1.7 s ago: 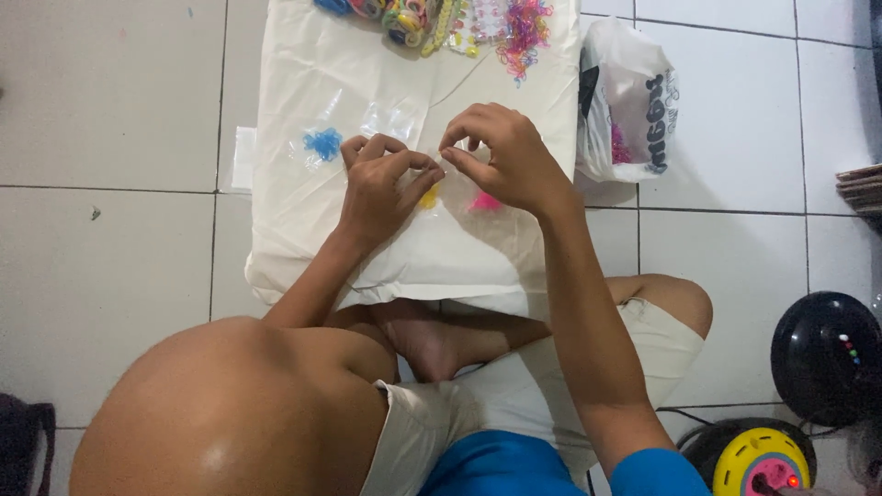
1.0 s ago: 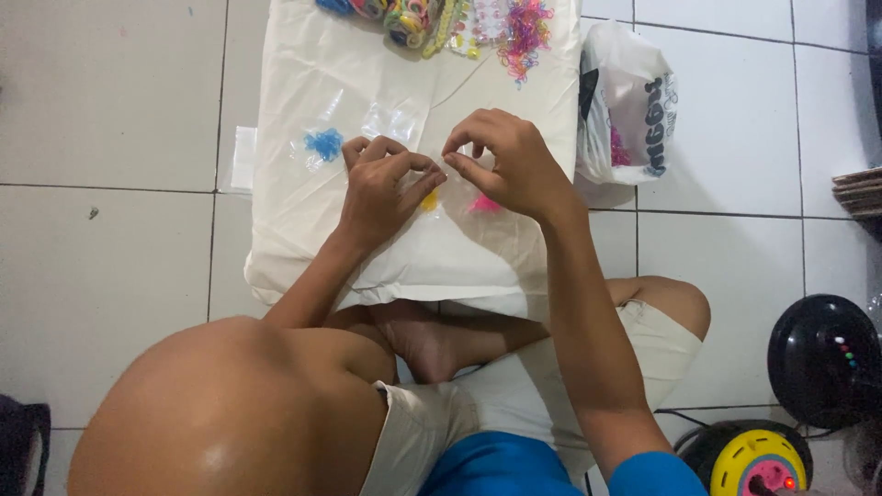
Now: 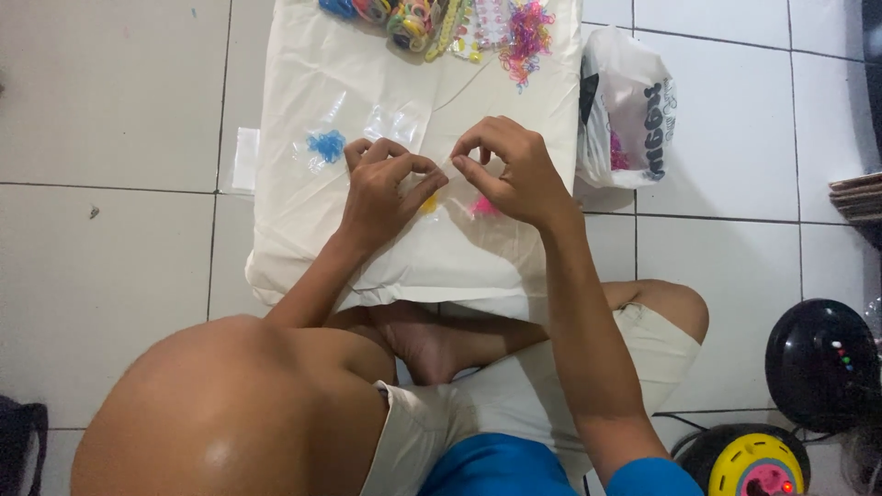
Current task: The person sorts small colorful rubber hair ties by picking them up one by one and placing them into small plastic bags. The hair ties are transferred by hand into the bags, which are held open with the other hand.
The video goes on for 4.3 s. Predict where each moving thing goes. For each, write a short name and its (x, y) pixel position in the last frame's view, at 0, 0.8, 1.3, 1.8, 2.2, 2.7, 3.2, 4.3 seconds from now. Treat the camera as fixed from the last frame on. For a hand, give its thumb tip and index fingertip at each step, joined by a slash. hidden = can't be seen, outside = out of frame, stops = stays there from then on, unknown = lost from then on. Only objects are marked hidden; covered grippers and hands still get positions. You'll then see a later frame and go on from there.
small bunch of mixed-color hair ties: hidden hidden hidden hidden (521, 71) (508, 91) (513, 96) (513, 98)
left hand: (440, 172)/(435, 167) (442, 174)/(437, 169) (441, 174)/(435, 166) (436, 166)/(427, 141) (435, 179)/(433, 132) (438, 182)/(434, 140) stops
right hand: (452, 158)/(453, 160) (454, 155)/(454, 154) (467, 169)/(459, 151) (460, 143)/(459, 135) (522, 99)/(536, 92) (520, 97)/(521, 97) (529, 95)/(525, 90) (528, 97)/(527, 93)

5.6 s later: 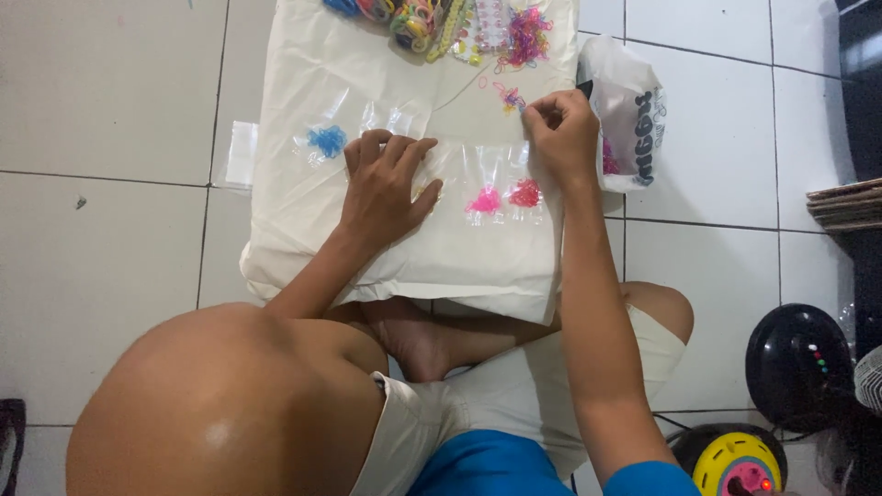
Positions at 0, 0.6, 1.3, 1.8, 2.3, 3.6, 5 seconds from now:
right hand: (528, 113)/(532, 115) (527, 121)/(521, 102) (519, 105)/(517, 97) (536, 104)/(533, 107) (515, 111)/(521, 102) (524, 105)/(529, 106) (513, 121)/(511, 118)

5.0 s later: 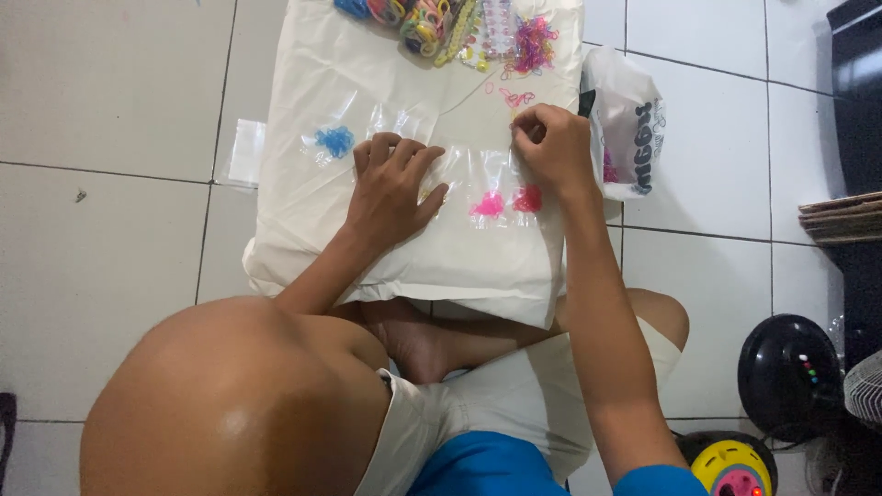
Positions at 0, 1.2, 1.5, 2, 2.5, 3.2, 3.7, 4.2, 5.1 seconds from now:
small clear bag of blue hair ties: (335, 139) (335, 139) (335, 139) (335, 139) (335, 139) (341, 132) (416, 183) (416, 188) (424, 191)
left hand: (442, 183)/(442, 151) (444, 184)/(443, 151) (444, 183)/(444, 151) (427, 158)/(412, 127) (323, 127)/(294, 90) (342, 119)/(311, 105) (421, 171)/(402, 143) (421, 176)/(404, 147) (424, 194)/(411, 158)
right hand: (519, 128)/(517, 124) (550, 119)/(539, 109) (544, 118)/(533, 109) (525, 126)/(524, 120) (532, 126)/(531, 127) (525, 123)/(526, 129) (530, 122)/(534, 118) (521, 132)/(522, 131) (451, 160)/(447, 167)

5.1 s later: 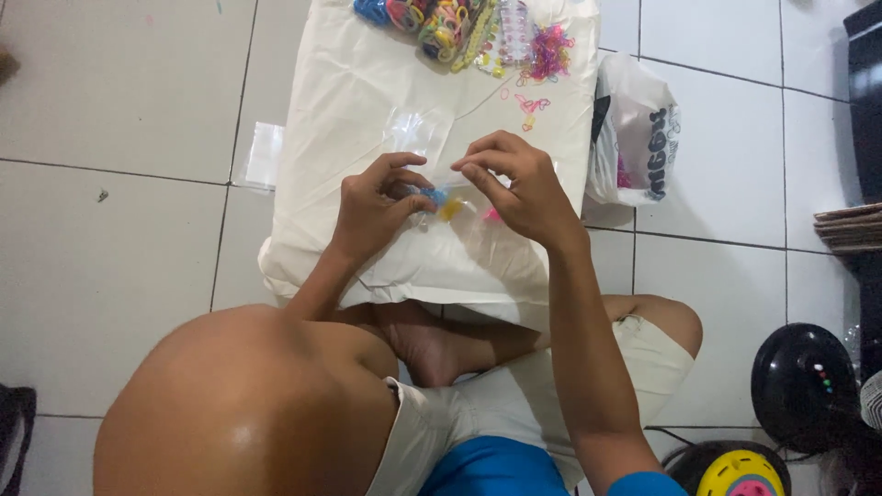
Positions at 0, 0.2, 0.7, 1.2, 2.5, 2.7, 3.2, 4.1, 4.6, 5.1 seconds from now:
small clear bag of blue hair ties: (436, 196) (436, 196) (425, 202) (388, 170) (345, 146) (345, 146) (345, 146) (337, 135) (359, 145) (356, 146)
left hand: (436, 198)/(423, 163) (438, 204)/(425, 164) (439, 215)/(433, 171) (412, 170)/(395, 142) (355, 149)/(330, 114) (356, 149)/(328, 115) (356, 148)/(328, 114) (349, 137)/(326, 122) (375, 158)/(350, 126) (368, 151)/(344, 124)
right hand: (464, 165)/(459, 172) (456, 188)/(462, 176) (440, 218)/(434, 202) (571, 139)/(565, 118) (543, 107)/(543, 106) (547, 126)/(536, 116) (530, 121)/(530, 120) (523, 121)/(518, 125) (410, 127)/(411, 123) (410, 131)/(407, 123)

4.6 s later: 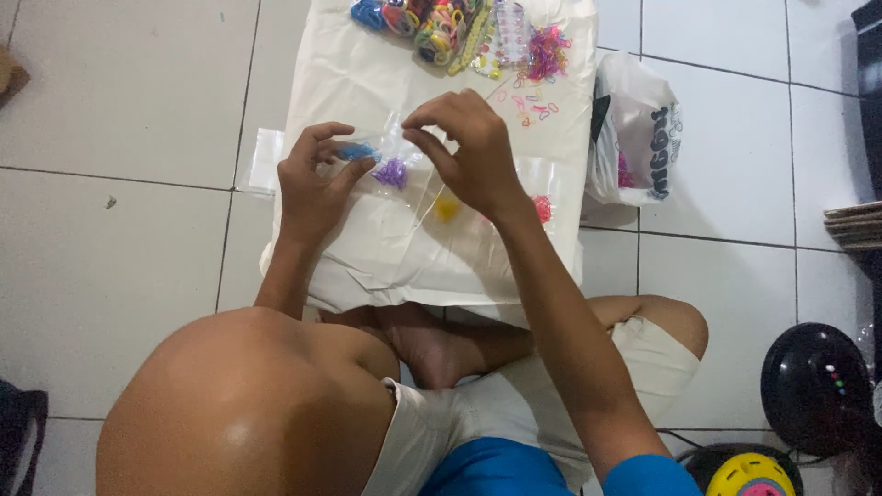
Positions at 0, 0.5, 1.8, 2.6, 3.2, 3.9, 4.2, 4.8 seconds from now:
small clear bag of blue hair ties: (358, 150) (355, 152) (335, 147) (339, 154) stops
tiny pink hair tie: hidden hidden hidden hidden hidden (490, 106) (501, 131) (497, 166)
left hand: (375, 163)/(350, 132) (368, 157)/(344, 130) (354, 150)/(327, 121) (354, 155)/(314, 116) (355, 155)/(316, 115) (355, 153)/(315, 112) (384, 156)/(347, 113) (499, 231)/(479, 206)
right hand: (408, 132)/(409, 128) (408, 136)/(405, 128) (535, 138)/(533, 120) (511, 107)/(511, 108) (504, 98)/(501, 96) (493, 110)/(497, 113) (506, 121)/(506, 123) (502, 164)/(501, 163)

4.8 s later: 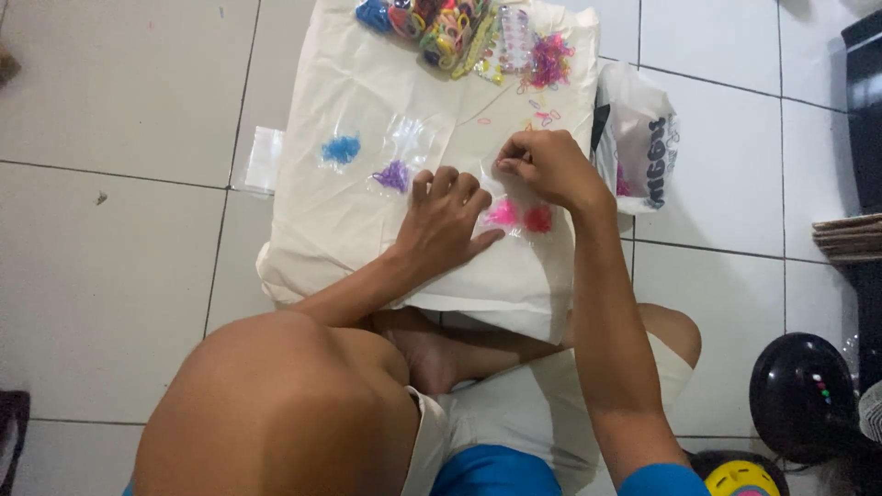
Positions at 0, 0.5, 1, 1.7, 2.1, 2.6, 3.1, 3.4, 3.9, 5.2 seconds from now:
small clear bag of pink hair ties: (502, 212) (502, 212) (510, 229) (495, 237) (494, 237) (488, 241) (496, 226) (495, 219) stops
tiny pink hair tie: (498, 165) (538, 142) (535, 154) (528, 192) (531, 194) (516, 208) hidden hidden hidden hidden
left hand: (498, 230)/(479, 204) (500, 195)/(479, 170) (511, 215)/(506, 184) (511, 220)/(504, 183) (510, 219)/(504, 183) (511, 220)/(505, 187) (516, 232)/(515, 185) (510, 227)/(513, 185) (504, 216)/(510, 185) (507, 217)/(514, 188)
right hand: (503, 163)/(502, 162) (538, 143)/(535, 145) (537, 151)/(533, 156) (532, 190)/(530, 189) (533, 195)/(529, 186) (524, 207)/(518, 202) (535, 190)/(536, 195) (545, 174)/(537, 180) (548, 125)/(547, 114) (533, 125)/(529, 123)

